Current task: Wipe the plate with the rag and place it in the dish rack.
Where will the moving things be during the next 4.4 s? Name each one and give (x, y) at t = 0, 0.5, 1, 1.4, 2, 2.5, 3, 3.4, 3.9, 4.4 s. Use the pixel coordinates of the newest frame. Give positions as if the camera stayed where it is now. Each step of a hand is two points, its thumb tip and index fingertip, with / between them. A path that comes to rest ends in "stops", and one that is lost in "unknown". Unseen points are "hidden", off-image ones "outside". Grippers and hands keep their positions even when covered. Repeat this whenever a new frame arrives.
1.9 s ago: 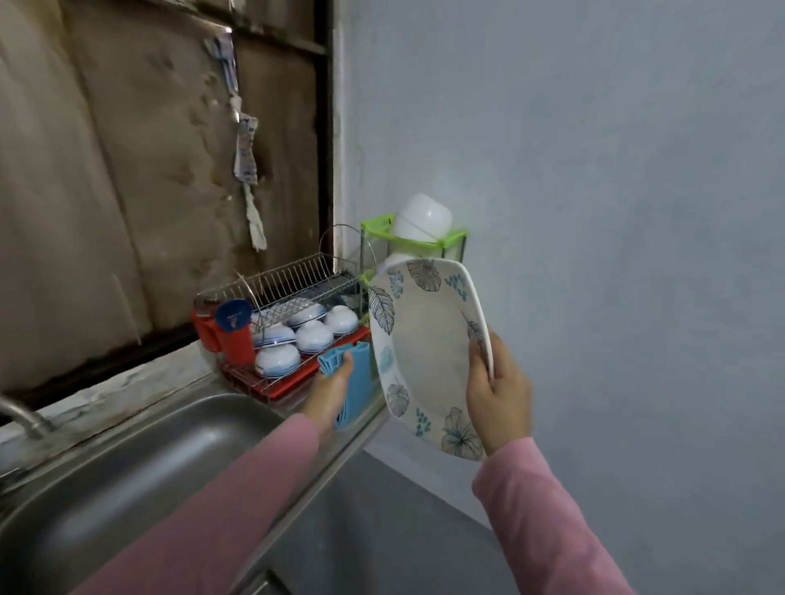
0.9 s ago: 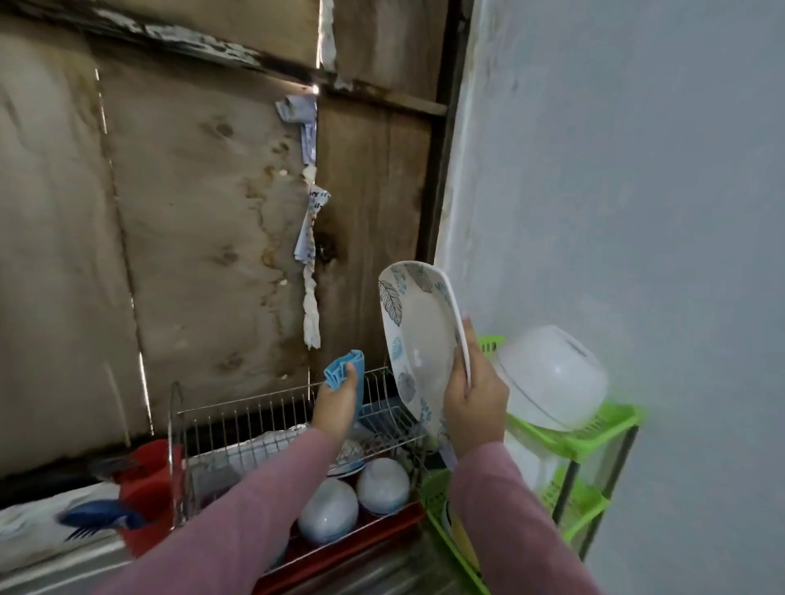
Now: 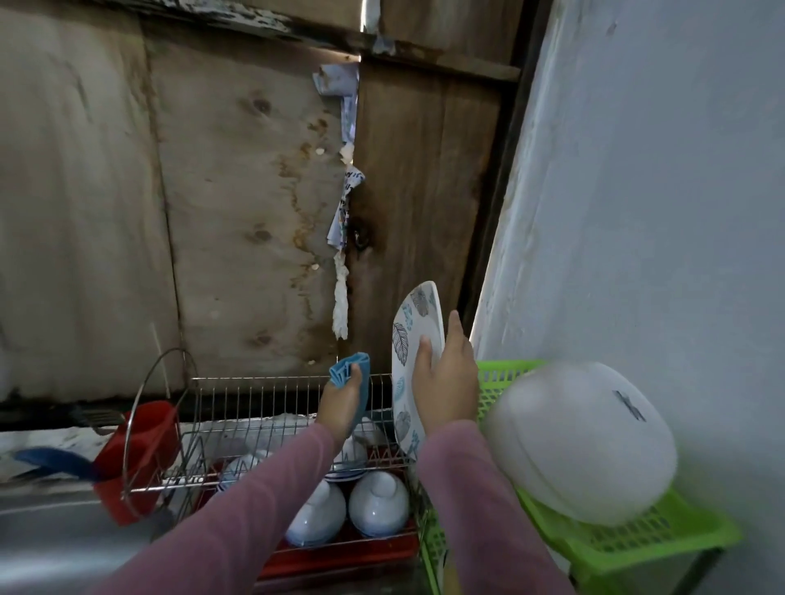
blue rag: (352, 374) (311, 390) (34, 558) outside hidden outside outside outside outside outside
left hand: (359, 362)/(368, 369) (311, 372)/(320, 371) (22, 536)/(48, 509) outside unknown
right hand: (428, 335)/(454, 310) (351, 379)/(370, 344) (154, 506)/(153, 494) outside outside outside outside outside outside outside

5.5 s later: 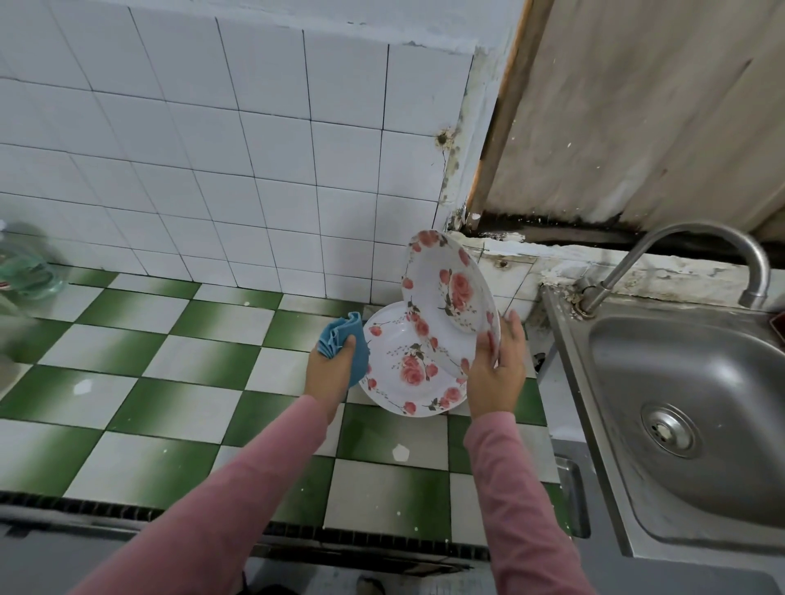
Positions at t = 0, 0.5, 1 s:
blue rag: (347, 342) (353, 343) (365, 312)
round rose-patterned plate: (450, 301) (461, 305) (448, 330)
left hand: (352, 333)/(344, 328) (357, 334)/(347, 326) (374, 314)/(371, 303)
right hand: (483, 329)/(495, 305) (492, 340)/(488, 330) (495, 336)/(488, 325)

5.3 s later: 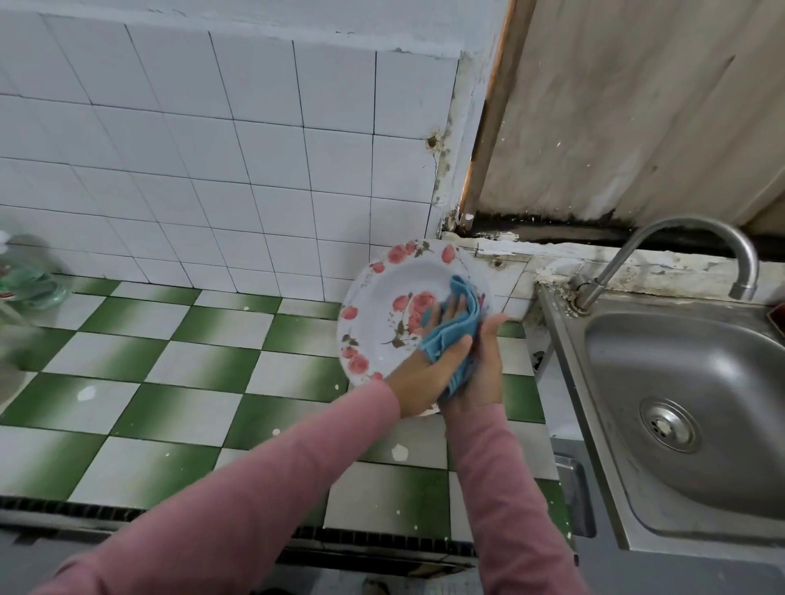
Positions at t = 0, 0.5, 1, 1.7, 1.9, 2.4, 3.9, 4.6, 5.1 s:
blue rag: hidden (405, 337) (408, 342) (326, 319) (371, 299) (440, 288) (433, 310) (393, 309) (440, 344)
round rose-patterned plate: hidden hidden (449, 308) (445, 305) (439, 324) (441, 337) (420, 352) (437, 322) (462, 316)

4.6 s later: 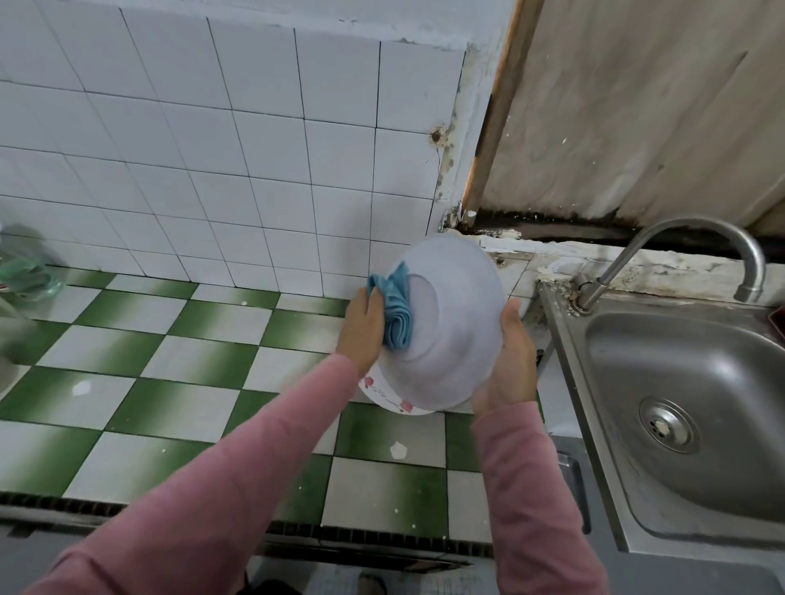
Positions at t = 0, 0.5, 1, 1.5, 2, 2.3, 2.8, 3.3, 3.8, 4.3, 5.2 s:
blue rag: (394, 307) (441, 344) (387, 322) (336, 302) (371, 311) (425, 320) (416, 366) (439, 344) (666, 465) outside outside
round rose-patterned plate: (439, 321) (465, 315) (431, 327) (427, 326) (420, 329) (410, 332) (433, 339) (479, 340) (768, 539) outside outside
left hand: (380, 285)/(391, 287) (460, 387)/(440, 308) (404, 333)/(396, 316) (361, 303)/(355, 298) (407, 335)/(381, 289) (445, 345)/(444, 301) (415, 389)/(431, 359) (435, 313)/(438, 313) (691, 414)/(711, 445) outside outside
right hand: (506, 296)/(473, 295) (500, 304)/(461, 301) (469, 319)/(466, 323) (494, 325)/(463, 321) (475, 317)/(445, 313) (477, 319)/(440, 318) (503, 331)/(466, 332) (498, 354)/(507, 337) outside unknown

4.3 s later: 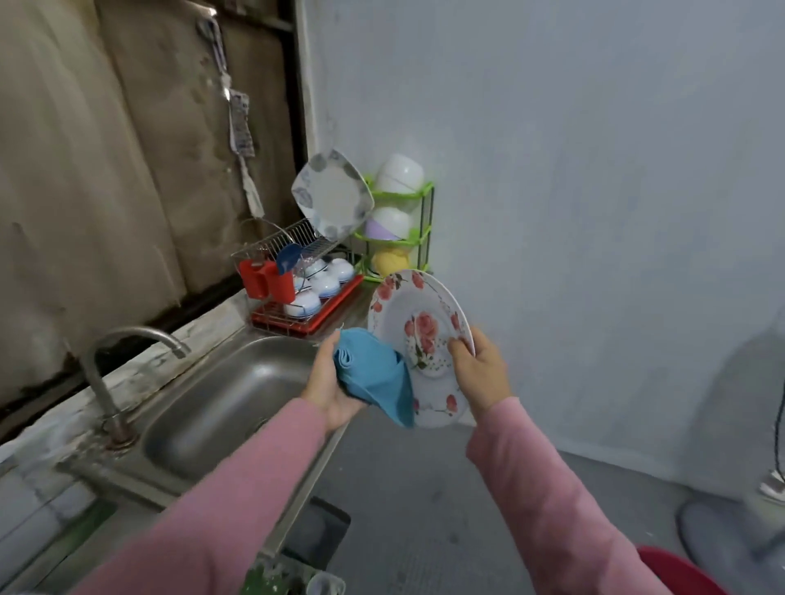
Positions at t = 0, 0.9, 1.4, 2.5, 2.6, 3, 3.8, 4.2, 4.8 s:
blue rag: (373, 372) (367, 244) (334, 213) (325, 214) (328, 214) (337, 230) (358, 421) (333, 563) outside
round rose-patterned plate: (422, 347) (409, 215) (361, 179) (346, 190) (351, 184) (358, 187) hidden hidden hidden
left hand: (343, 328)/(374, 337) (344, 236)/(361, 227) (320, 204)/(329, 201) (326, 207)/(316, 206) (329, 207)/(319, 206) (339, 222)/(325, 224) (355, 407)/(338, 427) (329, 553)/(317, 576) outside
right hand: (449, 339)/(436, 324) (422, 213)/(417, 195) (373, 180)/(366, 171) (343, 192)/(343, 178) (348, 188)/(343, 177) (347, 210)/(338, 198) (347, 370)/(324, 374) (316, 487)/(302, 504) outside

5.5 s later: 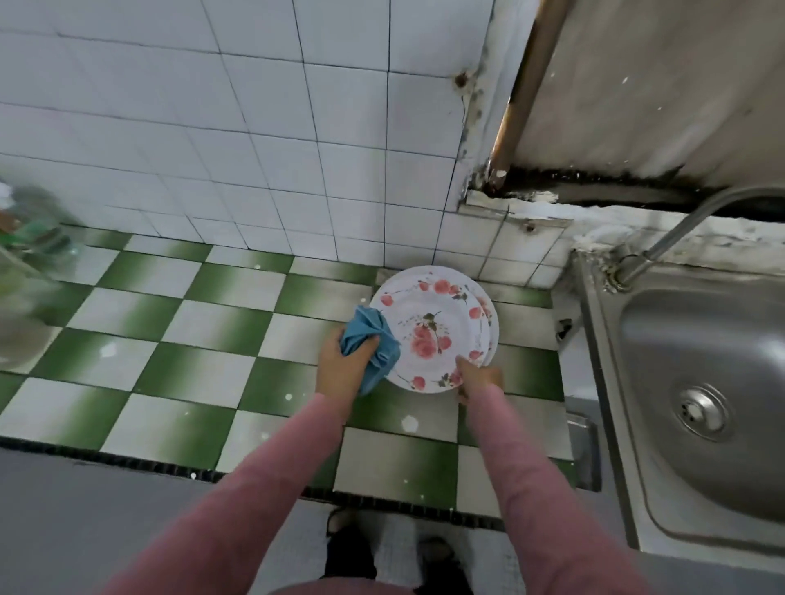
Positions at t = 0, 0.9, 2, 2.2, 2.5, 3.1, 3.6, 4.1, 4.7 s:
blue rag: (370, 345) (343, 316) (341, 315) (343, 315) (342, 315) (328, 313) (405, 278) (413, 231) (445, 232)
round rose-patterned plate: (429, 330) (468, 342) (486, 319) (476, 310) (457, 290) (442, 263) (418, 251) (453, 246) (442, 243)
left hand: (376, 335)/(363, 323) (346, 305)/(337, 291) (343, 302)/(335, 290) (345, 302)/(336, 292) (344, 305)/(335, 294) (327, 297)/(324, 290) (414, 288)/(424, 264) (417, 263)/(423, 227) (460, 257)/(457, 213)
right hand: (455, 361)/(469, 367) (494, 379)/(508, 374) (511, 351)/(514, 344) (503, 339)/(500, 335) (483, 319)/(483, 314) (466, 292)/(465, 282) (479, 246)/(454, 245) (532, 218)/(492, 220) (526, 203)/(474, 219)

